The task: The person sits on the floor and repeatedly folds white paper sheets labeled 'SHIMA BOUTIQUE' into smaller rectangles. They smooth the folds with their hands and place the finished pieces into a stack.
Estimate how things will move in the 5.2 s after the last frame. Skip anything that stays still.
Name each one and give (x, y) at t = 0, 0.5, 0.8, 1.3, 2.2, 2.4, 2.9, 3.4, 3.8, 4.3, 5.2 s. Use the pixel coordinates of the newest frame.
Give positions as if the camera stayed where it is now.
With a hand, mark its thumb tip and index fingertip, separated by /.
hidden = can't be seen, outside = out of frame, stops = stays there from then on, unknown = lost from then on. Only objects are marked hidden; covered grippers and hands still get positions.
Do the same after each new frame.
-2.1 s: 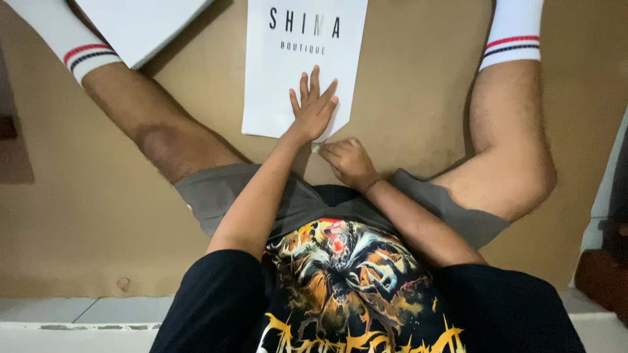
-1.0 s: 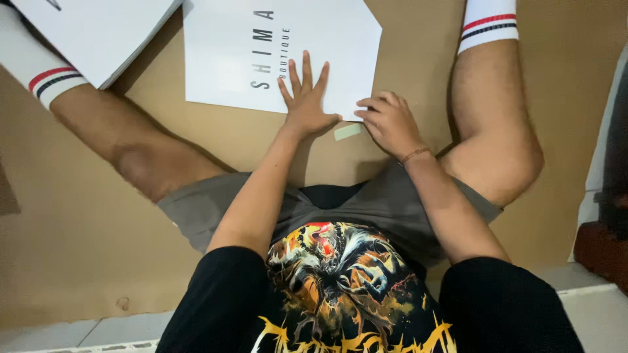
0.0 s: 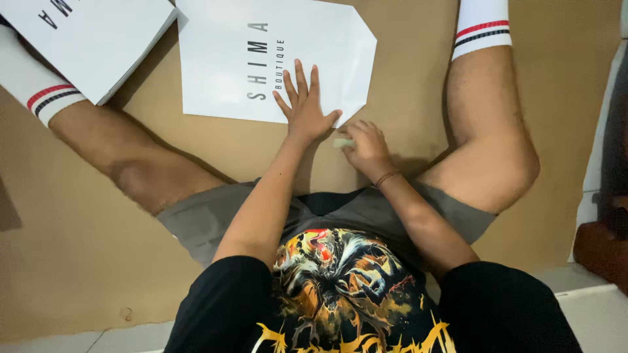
white SHIMA BOUTIQUE paper bag: (275, 61) (275, 60) (275, 65) (276, 65) (276, 92) (280, 83) (246, 83) (261, 101) (281, 72) (269, 55) (269, 57)
small pale green creasing tool: (343, 143) (391, 105) (384, 116) stops
left hand: (344, 113)/(315, 66) (344, 116)/(318, 68) (345, 118)/(317, 73) (326, 109)/(311, 86) (297, 156)/(294, 116) (297, 163)/(312, 136) (276, 189)/(249, 182) (286, 187)/(280, 166) (314, 151)/(296, 117) (318, 114)/(303, 96) (316, 114)/(312, 90)
right hand: (345, 146)/(343, 133) (387, 98)/(397, 108) (405, 114)/(413, 103) (362, 120)/(357, 113) (327, 167)/(347, 109) (335, 150)/(353, 140) (306, 180)/(298, 161) (312, 173)/(296, 154) (343, 125)/(332, 118) (328, 121)/(325, 118) (334, 117)/(332, 118)

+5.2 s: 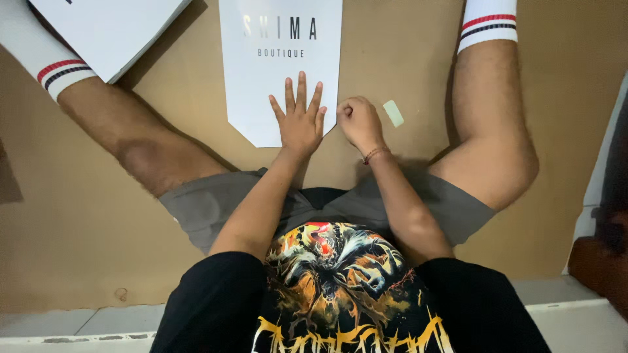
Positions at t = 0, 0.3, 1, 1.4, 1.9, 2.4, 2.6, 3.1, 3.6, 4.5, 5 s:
white SHIMA BOUTIQUE paper bag: (282, 49) (283, 46) (284, 62) (314, 41) (304, 52) (298, 58) (297, 55) (288, 71) (297, 68) (308, 58) (308, 55)
small pale green creasing tool: (394, 113) (380, 106) (315, 158) (396, 133) (396, 133) (396, 133) (403, 125) (368, 50) (319, 159) (401, 93) (401, 93)
left hand: (325, 109)/(322, 85) (339, 118)/(322, 84) (301, 118)/(299, 102) (278, 117)/(278, 94) (300, 97)/(270, 70) (311, 86)/(294, 81) (312, 85)/(300, 83) (306, 93)/(298, 103) (338, 111)/(305, 83) (268, 127)/(274, 119) (289, 135)/(279, 134)
right hand: (343, 114)/(341, 115) (387, 108)/(382, 106) (325, 161)/(318, 157) (368, 107)/(356, 86) (322, 98)/(349, 75) (383, 83)/(377, 73) (416, 130)/(408, 119) (374, 64)/(370, 58) (319, 166)/(317, 165) (339, 153)/(351, 111) (338, 122)/(350, 121)

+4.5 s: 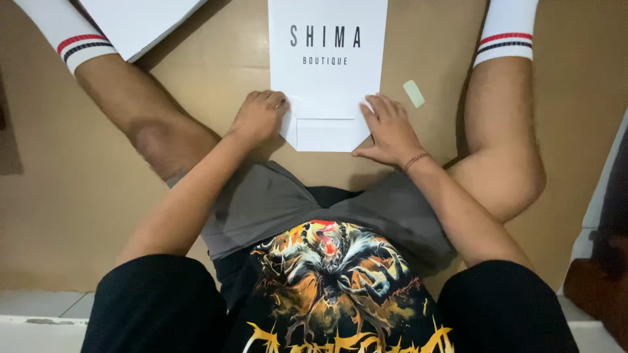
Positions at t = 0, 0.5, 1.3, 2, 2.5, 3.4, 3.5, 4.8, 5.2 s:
white SHIMA BOUTIQUE paper bag: (326, 53) (326, 50) (334, 37) outside outside outside outside outside hidden
white SHIMA BOUTIQUE paper bag: (139, 17) (139, 17) (139, 17) (139, 17) (139, 17) (139, 17) (139, 17) (236, 19) (277, 98)
left hand: (278, 118)/(285, 111) (299, 128)/(289, 126) (279, 103)/(269, 82) outside (279, 6)/outside (314, 110)/(303, 84) (315, 112)/(304, 86) (208, 100)/(219, 85) (296, 110)/(297, 86)
right hand: (348, 149)/(363, 109) (349, 119)/(361, 119) (374, 113)/(375, 104) outside (451, 3)/outside unknown

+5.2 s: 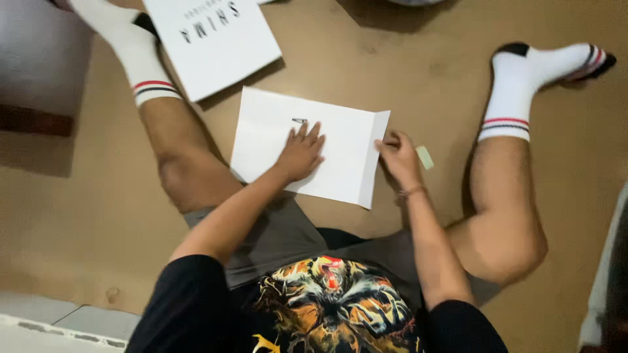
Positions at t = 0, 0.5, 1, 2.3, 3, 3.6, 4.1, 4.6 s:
white SHIMA BOUTIQUE paper bag: (309, 145) (304, 147) (303, 148) (306, 144) (390, 109) (389, 132) (385, 137) (392, 122)
left hand: (319, 159)/(323, 139) (365, 158)/(376, 140) (369, 156)/(379, 145) (378, 153)/(378, 138) (364, 181)/(383, 151) (357, 207)/(349, 154) (366, 200)/(370, 163) (384, 182)/(370, 151)
right hand: (379, 139)/(387, 135) (386, 150)/(387, 147) (386, 171)/(377, 154) (378, 153)/(386, 152) (397, 194)/(424, 166) (405, 195)/(413, 179) (402, 202)/(395, 190) (415, 172)/(404, 165)

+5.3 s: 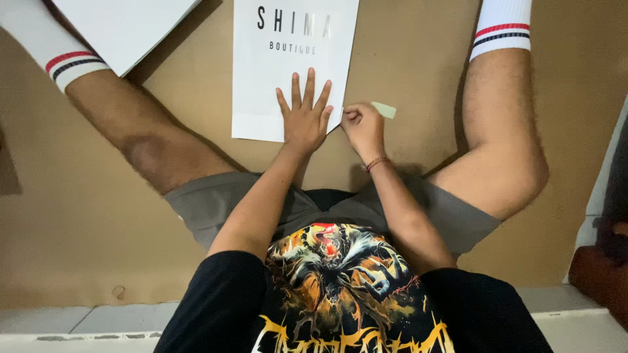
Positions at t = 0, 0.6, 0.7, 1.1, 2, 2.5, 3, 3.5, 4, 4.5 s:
white SHIMA BOUTIQUE paper bag: (292, 47) (294, 47) (295, 46) (295, 47) (315, 54) (302, 56) (302, 55) (299, 51) (299, 51) (319, 57)
small pale green creasing tool: (385, 110) (377, 108) (377, 109) (341, 124) (360, 126) (369, 128) (369, 128) (372, 127) (404, 99) (410, 96)
left hand: (330, 105)/(330, 81) (336, 110)/(330, 82) (343, 117)/(331, 82) (333, 107)/(330, 79) (354, 132)/(363, 124) (367, 127)/(344, 71) (370, 121)/(345, 68) (359, 109)/(338, 60) (358, 112)/(336, 61) (352, 138)/(351, 124)
right hand: (343, 119)/(343, 109) (369, 115)/(370, 99) (376, 111)/(378, 100) (346, 127)/(334, 121) (366, 124)/(392, 99) (367, 120)/(370, 113) (366, 114)/(375, 107) (367, 129)/(371, 122) (397, 98)/(403, 105) (391, 120)/(394, 113)

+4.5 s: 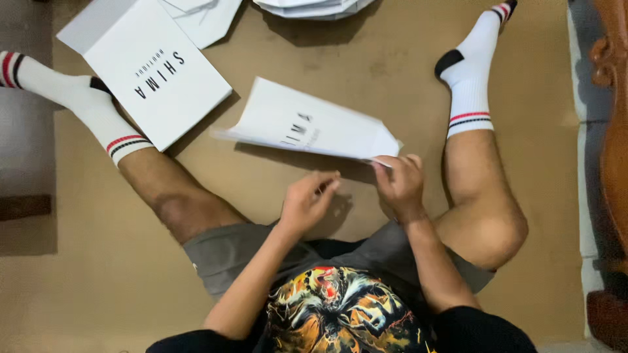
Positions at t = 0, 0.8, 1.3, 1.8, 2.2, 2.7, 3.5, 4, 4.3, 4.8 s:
white SHIMA BOUTIQUE paper bag: (309, 126) (314, 123) (319, 128) (295, 137) (319, 134) (297, 120) (296, 121) (298, 119) (302, 119) (314, 120)
small pale green creasing tool: (387, 153) (392, 147) (392, 147) (392, 147) (392, 147) (392, 147) (392, 147) (352, 147) (335, 175) hidden
left hand: (337, 182)/(336, 171) (331, 197)/(330, 156) (309, 192)/(322, 176) (299, 197)/(288, 172) (330, 192)/(325, 161) (309, 166)/(282, 152) (331, 166)/(325, 148) (341, 172)/(323, 143) (326, 167)/(326, 141) (276, 174)/(272, 158)
right hand: (369, 169)/(370, 163) (343, 187)/(351, 146) (353, 164)/(369, 178) (348, 185)/(332, 170) (338, 182)/(330, 177) (340, 174)/(340, 171) (346, 174)/(346, 168) (359, 149)/(358, 147) (341, 184)/(336, 181) (359, 183)/(351, 172)

